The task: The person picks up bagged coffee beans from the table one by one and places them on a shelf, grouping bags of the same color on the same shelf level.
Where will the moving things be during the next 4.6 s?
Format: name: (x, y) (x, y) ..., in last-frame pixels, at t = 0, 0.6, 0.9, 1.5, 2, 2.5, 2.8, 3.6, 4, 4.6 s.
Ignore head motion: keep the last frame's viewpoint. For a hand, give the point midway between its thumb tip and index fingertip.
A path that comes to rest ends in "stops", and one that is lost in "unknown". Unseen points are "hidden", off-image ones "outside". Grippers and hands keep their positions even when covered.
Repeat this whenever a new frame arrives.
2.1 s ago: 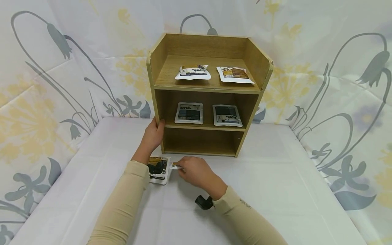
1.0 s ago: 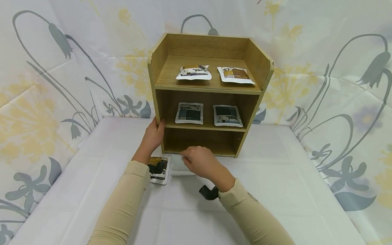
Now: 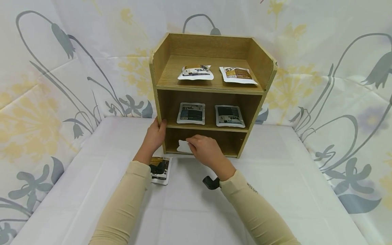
right hand: (189, 143) (189, 143) (187, 146) stops

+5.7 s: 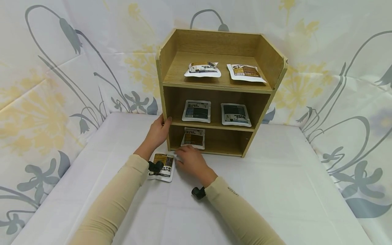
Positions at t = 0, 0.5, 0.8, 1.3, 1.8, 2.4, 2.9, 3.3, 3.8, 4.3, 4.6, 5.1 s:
brown and white coffee bag: (162, 167) (162, 167) (162, 167) (161, 167) (162, 167) (167, 168) (171, 169) (172, 167) (176, 165) (181, 163) (185, 161) (194, 154)
right hand: (177, 156) (170, 162) (166, 166) (162, 173) (162, 176) (165, 172) (170, 174) (175, 170) (178, 165) (183, 164) (186, 162) (195, 156)

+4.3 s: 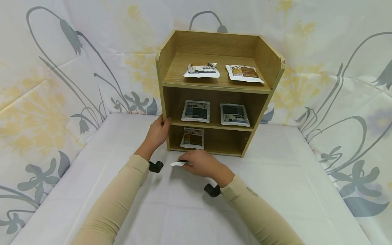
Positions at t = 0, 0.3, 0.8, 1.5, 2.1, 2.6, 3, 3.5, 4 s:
brown and white coffee bag: (181, 163) (185, 161) (194, 154) (207, 148) (215, 146) (221, 145) (222, 146) stops
right hand: (182, 164) (186, 162) (195, 155) (208, 149) (217, 145) (222, 144) (224, 147) stops

